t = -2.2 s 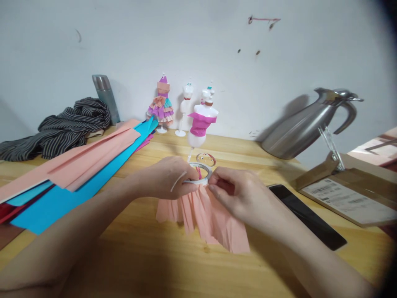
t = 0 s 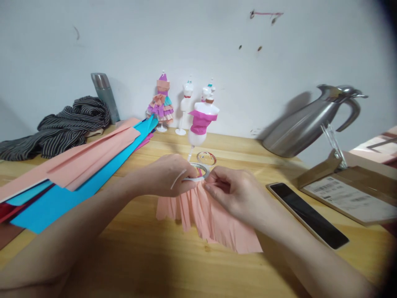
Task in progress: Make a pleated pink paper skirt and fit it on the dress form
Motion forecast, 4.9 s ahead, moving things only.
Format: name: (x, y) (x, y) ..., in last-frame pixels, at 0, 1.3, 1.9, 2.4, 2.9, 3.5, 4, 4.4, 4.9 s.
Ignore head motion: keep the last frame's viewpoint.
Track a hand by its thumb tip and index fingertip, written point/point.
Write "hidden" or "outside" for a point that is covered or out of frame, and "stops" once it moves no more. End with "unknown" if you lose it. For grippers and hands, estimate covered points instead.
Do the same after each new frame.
pleated pink paper skirt: (200, 213) (197, 212) (196, 211) (196, 212) (197, 212) (196, 216) (194, 218) (191, 214) (190, 210)
right hand: (208, 183)/(214, 193) (207, 183)/(210, 191) (206, 181)/(211, 188) (207, 181)/(210, 187) (204, 182)/(210, 184) (202, 186)/(204, 186) (203, 187)/(200, 187) (203, 184)/(201, 185) (206, 184)/(206, 190)

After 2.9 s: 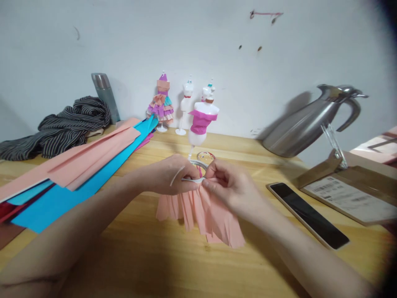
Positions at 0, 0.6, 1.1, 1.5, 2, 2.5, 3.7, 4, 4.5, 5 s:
pleated pink paper skirt: (197, 211) (196, 215) (194, 218) (191, 214) (190, 210) (190, 206) (195, 192) (196, 190) (191, 196) (189, 197)
pink paper piece with a ragged edge: hidden hidden hidden hidden hidden hidden (231, 219) (235, 222) (236, 215) (233, 210)
white tape roll: (195, 171) (198, 177) (197, 178) (196, 179) (193, 173) (195, 172) (188, 161) (187, 159) (196, 165) (196, 165)
left hand: (195, 184)/(182, 181) (198, 184)/(178, 183) (190, 187)/(178, 190) (189, 184)/(176, 180) (189, 181)/(177, 179) (192, 181)/(179, 181) (195, 178)/(186, 184) (193, 170)/(183, 178) (195, 174)/(181, 173) (195, 174)/(179, 178)
right hand: (204, 181)/(210, 184) (202, 186)/(204, 186) (203, 187)/(200, 187) (203, 184)/(201, 185) (207, 184)/(206, 190) (206, 183)/(215, 194) (206, 177)/(217, 187) (204, 181)/(219, 192) (211, 177)/(213, 179) (206, 178)/(214, 184)

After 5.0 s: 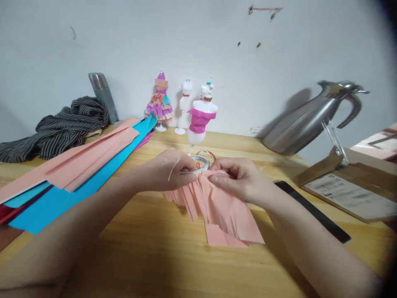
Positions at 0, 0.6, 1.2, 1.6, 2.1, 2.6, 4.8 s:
pleated pink paper skirt: (188, 197) (190, 205) (182, 200) (153, 205) (143, 201) (111, 214) (138, 193)
pink paper piece with a ragged edge: (233, 210) (239, 215) (234, 207) (213, 198) (215, 199) (217, 203) (190, 199)
white tape roll: (195, 165) (195, 170) (188, 167) (168, 178) hidden hidden (156, 169)
blue thread snips: hidden hidden hidden (242, 198) hidden hidden (229, 195)
left hand: (194, 174)/(178, 178) (194, 180)/(177, 181) (189, 174)/(169, 178) (163, 180)/(157, 184) (152, 171)/(137, 178) (140, 174)/(122, 179) (188, 192)/(191, 195)
right hand: (205, 177)/(213, 183) (210, 181)/(221, 191) (211, 174)/(227, 183) (207, 175)/(220, 180) (204, 177)/(216, 183) (203, 178)/(222, 181) (225, 191)/(224, 191)

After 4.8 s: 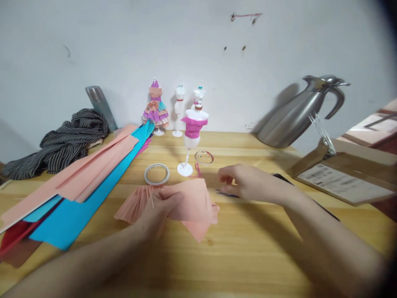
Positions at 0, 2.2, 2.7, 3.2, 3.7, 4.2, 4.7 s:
pink paper piece with a ragged edge: (191, 201) hidden (208, 203) stops
blue thread snips: (227, 194) (211, 178) (214, 183) stops
right hand: (223, 190)/(222, 190) (209, 178)/(210, 187) (207, 186)/(208, 191) (205, 187)/(207, 194) (204, 186)/(208, 194) (208, 186)/(208, 192) (208, 188)/(207, 193)

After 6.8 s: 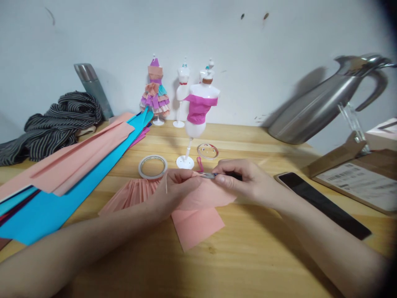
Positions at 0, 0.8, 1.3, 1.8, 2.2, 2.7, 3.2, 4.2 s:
pink paper piece with a ragged edge: (205, 195) (205, 197) (205, 197) (205, 197) (205, 198) (207, 197) (216, 207) (213, 202)
left hand: (206, 179)/(203, 192) (206, 182)/(203, 194) (206, 183)/(201, 196) (206, 182)/(196, 197) stops
right hand: (211, 177)/(218, 187) (209, 178)/(207, 183) (209, 179)/(208, 185) (209, 179)/(209, 186) (209, 177)/(215, 189) (213, 176)/(221, 189) (207, 182)/(213, 186) (220, 176)/(221, 186)

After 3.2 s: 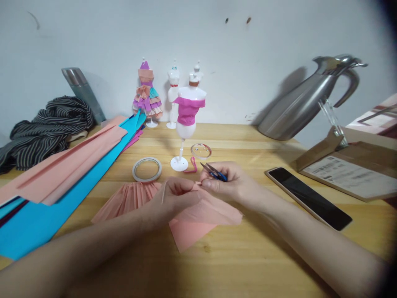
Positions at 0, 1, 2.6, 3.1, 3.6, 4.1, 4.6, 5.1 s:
pink paper piece with a ragged edge: (207, 207) (205, 202) (206, 204) (194, 180) (196, 182) stops
blue thread snips: (215, 172) (215, 173) (218, 161) (228, 154) (229, 150) (237, 156) (234, 161) (234, 164)
right hand: (197, 183)/(205, 186) (210, 176)/(212, 186) (211, 166)/(215, 173) (211, 168)/(223, 168) (218, 153)/(222, 165) (229, 160)/(229, 168) (226, 163)/(230, 171) (225, 165)/(238, 177)

